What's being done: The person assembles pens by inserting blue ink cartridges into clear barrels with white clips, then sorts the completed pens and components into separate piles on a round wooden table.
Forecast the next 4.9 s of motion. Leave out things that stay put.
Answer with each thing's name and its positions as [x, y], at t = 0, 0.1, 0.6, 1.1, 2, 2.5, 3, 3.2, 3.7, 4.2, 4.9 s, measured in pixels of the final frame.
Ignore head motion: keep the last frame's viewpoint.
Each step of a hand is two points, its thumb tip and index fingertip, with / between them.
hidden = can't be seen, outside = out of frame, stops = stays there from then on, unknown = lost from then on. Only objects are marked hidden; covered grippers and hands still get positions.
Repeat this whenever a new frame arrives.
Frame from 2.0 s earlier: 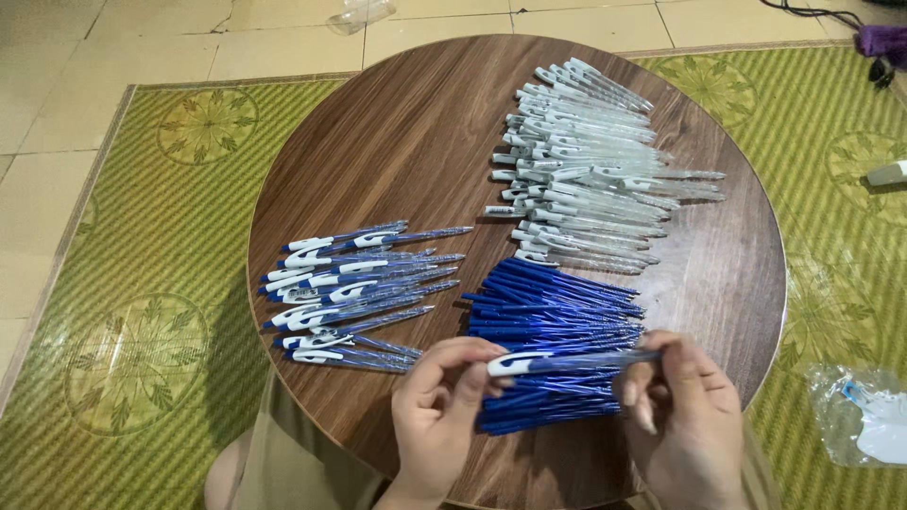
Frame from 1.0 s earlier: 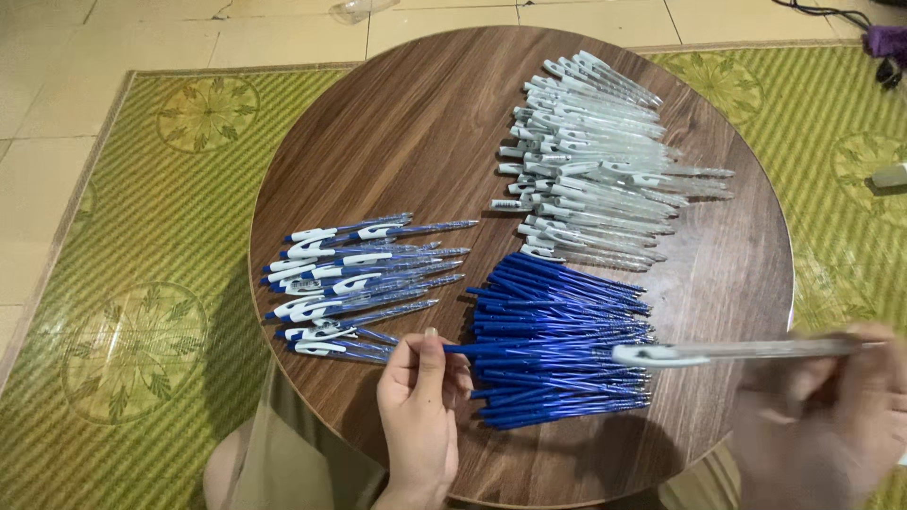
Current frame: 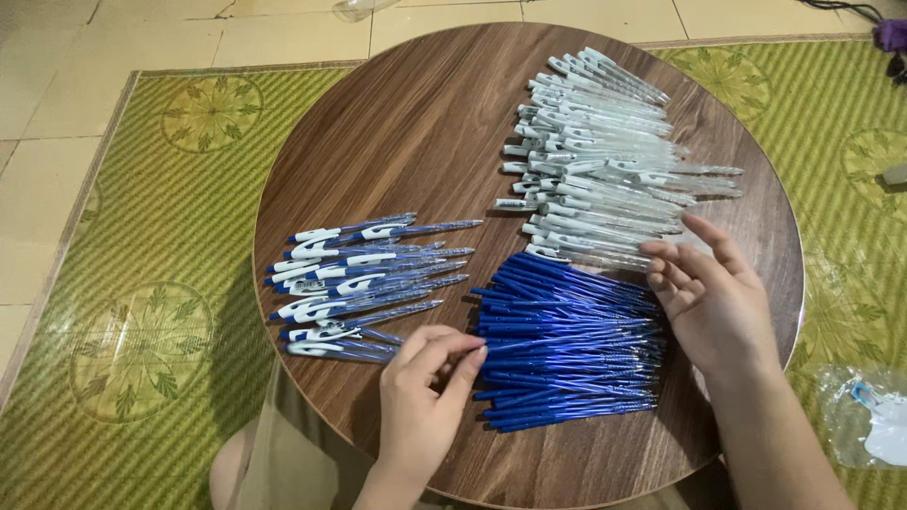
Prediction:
clear pen barrel with white clip: hidden [326, 348] [330, 350] [324, 349] [597, 386] [705, 364] [741, 260] [645, 226] hidden hidden hidden
blue ink cartridge: hidden [317, 348] [323, 348] [316, 349] [583, 389] [518, 380] [428, 319] [527, 347] [549, 361] hidden hidden
left hand: [482, 353]/[483, 346] [472, 344]/[469, 319] [342, 359]/[327, 336] [249, 345]/[245, 346] [487, 407]/[491, 405] [421, 374]/[451, 397] [385, 347]/[404, 367] [438, 343]/[453, 342] [492, 369]/[484, 353] [575, 467]/[549, 359] [561, 454]/[542, 350]
right hand: [677, 252]/[683, 219] [684, 259]/[694, 229] [720, 304]/[720, 279] [716, 306]/[715, 282] [717, 373]/[678, 370] [822, 347]/[795, 354] [830, 263]/[824, 275] [724, 223]/[709, 219] [666, 231]/[661, 208] [560, 280]/[555, 262] [578, 256]/[598, 174]

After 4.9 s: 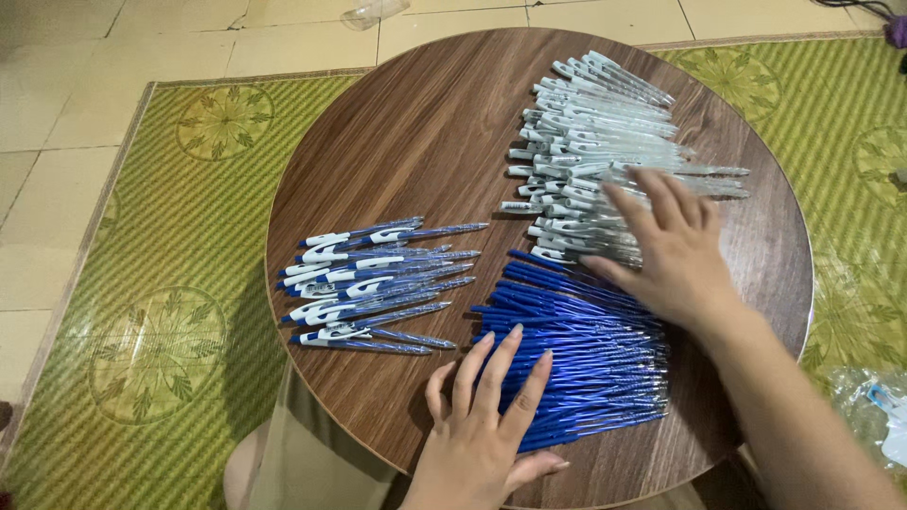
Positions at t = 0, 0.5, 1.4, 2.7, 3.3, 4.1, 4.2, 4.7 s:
clear pen barrel with white clip: hidden hidden [367, 345] [367, 345] [369, 347] [592, 253] [624, 228] [619, 223]
blue ink cartridge: hidden hidden [360, 344] [360, 344] [362, 346] [585, 254] [614, 230] [606, 226]
left hand: [569, 462]/[549, 356] [566, 464]/[544, 351] [567, 464]/[545, 353] [433, 394]/[420, 376] [371, 378]/[354, 347] [582, 270]/[571, 251] [568, 248]/[560, 222] [524, 235]/[532, 249]
right hand: [585, 262]/[604, 179] [746, 142]/[729, 152] [695, 177]/[695, 160] [690, 185]/[689, 172] [700, 185]/[702, 173] [618, 244]/[612, 246] [659, 218]/[647, 218] [666, 211]/[647, 213]

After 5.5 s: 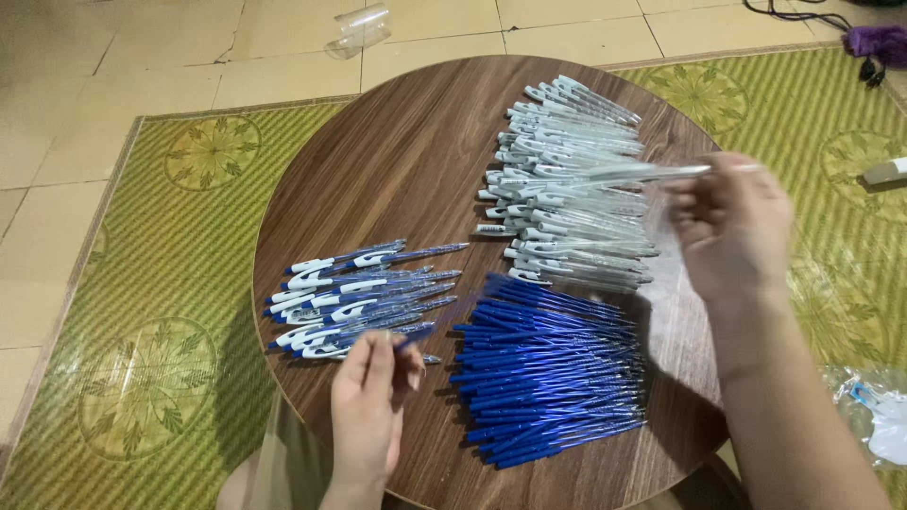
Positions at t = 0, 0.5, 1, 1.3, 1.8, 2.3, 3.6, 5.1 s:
clear pen barrel with white clip: [673, 171] [647, 185] [623, 198] stops
blue ink cartridge: [437, 320] [524, 378] hidden hidden hidden hidden hidden hidden
clear pen barrel with white clip: hidden hidden hidden [368, 355] [404, 379] [525, 425] [714, 360] [676, 343]
blue ink cartridge: hidden hidden hidden [360, 357] [396, 381] [514, 427] [515, 386] [517, 399]
left hand: [385, 341]/[404, 347] [453, 393]/[452, 375] [354, 372]/[344, 341] [357, 371]/[351, 351] [376, 390]/[374, 382] [485, 443]/[463, 435] [422, 386]/[450, 409] [424, 395]/[450, 407]
right hand: [702, 162]/[709, 165] [615, 171]/[629, 147] [706, 274]/[691, 251] [742, 322]/[728, 304] [646, 400]/[636, 365] [604, 411]/[609, 360] [824, 348]/[788, 353] [789, 284]/[741, 293]

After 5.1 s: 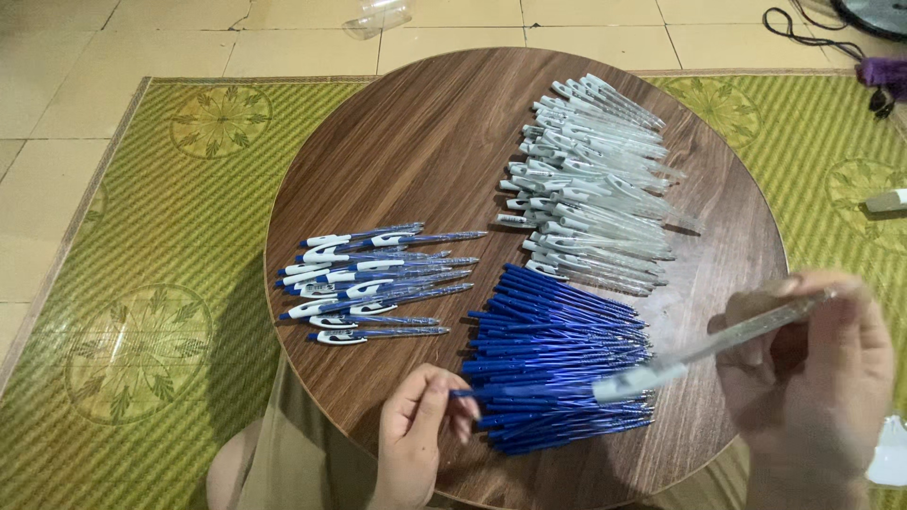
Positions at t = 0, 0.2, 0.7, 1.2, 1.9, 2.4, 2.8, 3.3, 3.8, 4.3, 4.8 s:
clear pen barrel with white clip: [655, 201] [655, 201] [655, 201] [655, 201] [655, 201] [655, 201] [655, 201] [655, 201] [661, 206] [665, 209] [605, 164]
clear pen barrel with white clip: [716, 344] [708, 337] [669, 349] [691, 330] [690, 334] [666, 351] [720, 328] [684, 175] [613, 166] hidden hidden
blue ink cartridge: [536, 391] [540, 405] [542, 432] [525, 424] [541, 425] [544, 422] [540, 422] [551, 397] hidden hidden hidden
left hand: [443, 381]/[467, 395] [484, 417]/[496, 398] [519, 437]/[519, 443] [513, 431]/[514, 434] [518, 427]/[519, 433] [521, 431]/[518, 433] [520, 430]/[520, 433] [545, 399]/[535, 398] [550, 388]/[543, 374] [380, 342]/[370, 318] [389, 345]/[389, 325]
right hand: [843, 294]/[787, 299] [838, 253]/[780, 272] [770, 255]/[728, 279] [785, 266]/[746, 281] [793, 253]/[711, 256] [759, 294]/[683, 292] [856, 262]/[786, 266] [775, 157]/[759, 165] [655, 176]/[663, 165] [720, 232]/[720, 212] [628, 174]/[626, 169]

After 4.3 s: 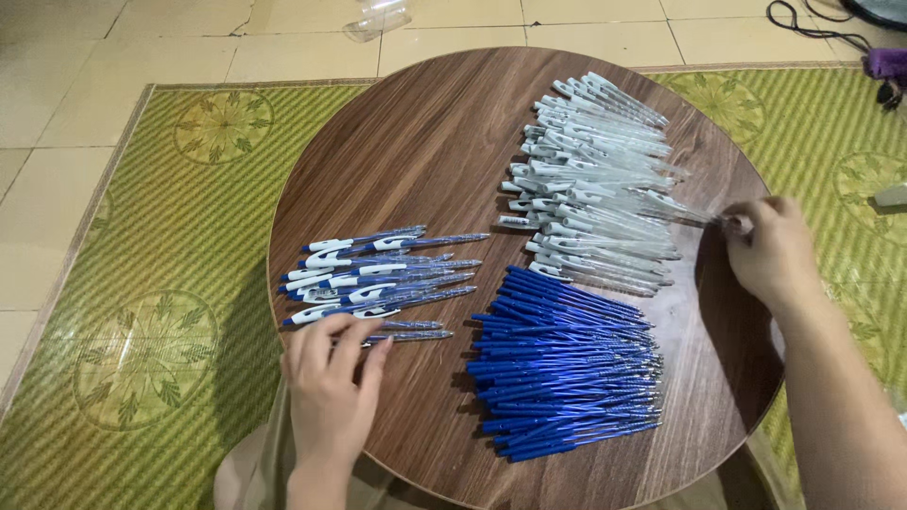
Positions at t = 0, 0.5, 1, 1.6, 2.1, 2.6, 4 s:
clear pen barrel with white clip: [673, 207] [612, 162] hidden hidden hidden hidden hidden
clear pen barrel with white clip: [388, 336] [389, 336] [398, 344] [593, 367] [594, 363] [734, 340] [612, 139]
blue ink cartridge: [381, 336] [382, 336] [391, 345] [582, 370] [569, 367] [517, 358] [553, 356]
left hand: [387, 344]/[377, 320] [396, 347]/[396, 327] [405, 350]/[400, 344] [496, 389]/[534, 370] [473, 372]/[482, 412] [428, 363]/[441, 398] [485, 370]/[493, 348]
right hand: [729, 229]/[729, 208] [635, 171]/[633, 167] [645, 221]/[645, 216] [678, 329]/[647, 341] [665, 348]/[636, 340] [861, 326]/[806, 331] [663, 129]/[664, 126]

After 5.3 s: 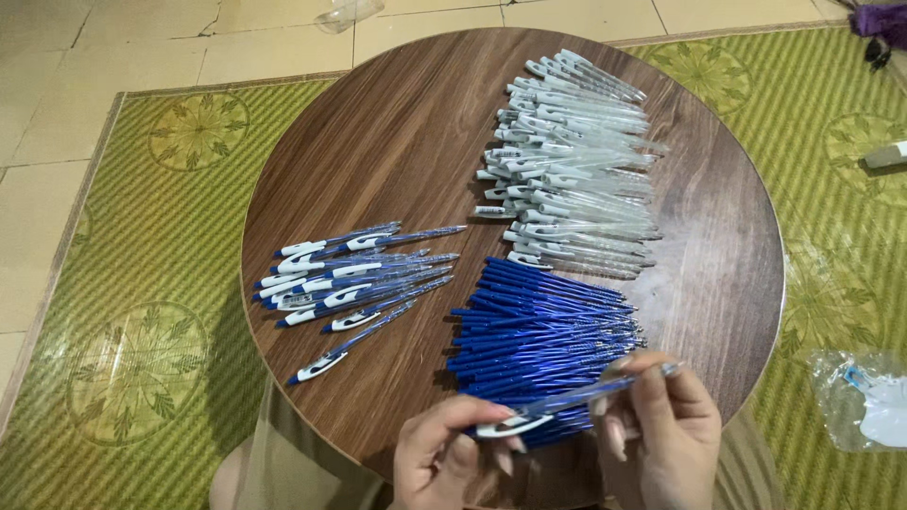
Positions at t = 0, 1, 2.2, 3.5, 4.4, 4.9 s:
clear pen barrel with white clip: [578, 398] [741, 327] [581, 130] hidden hidden hidden
blue ink cartridge: [564, 402] [502, 361] hidden hidden hidden hidden
clear pen barrel with white clip: [354, 341] [354, 341] [350, 345] [586, 384] [715, 344] [689, 349]
blue ink cartridge: [347, 346] [347, 346] [343, 349] [572, 386] [503, 370] [514, 378]
left hand: [465, 446]/[507, 417] [407, 369]/[434, 383] [378, 356]/[370, 334] [485, 396]/[483, 414] [397, 370]/[429, 396] [417, 377]/[440, 399]
right hand: [645, 372]/[623, 372] [842, 307]/[792, 317] [637, 100]/[595, 127] [701, 362]/[666, 360] [849, 329]/[815, 329] [812, 323]/[777, 323]

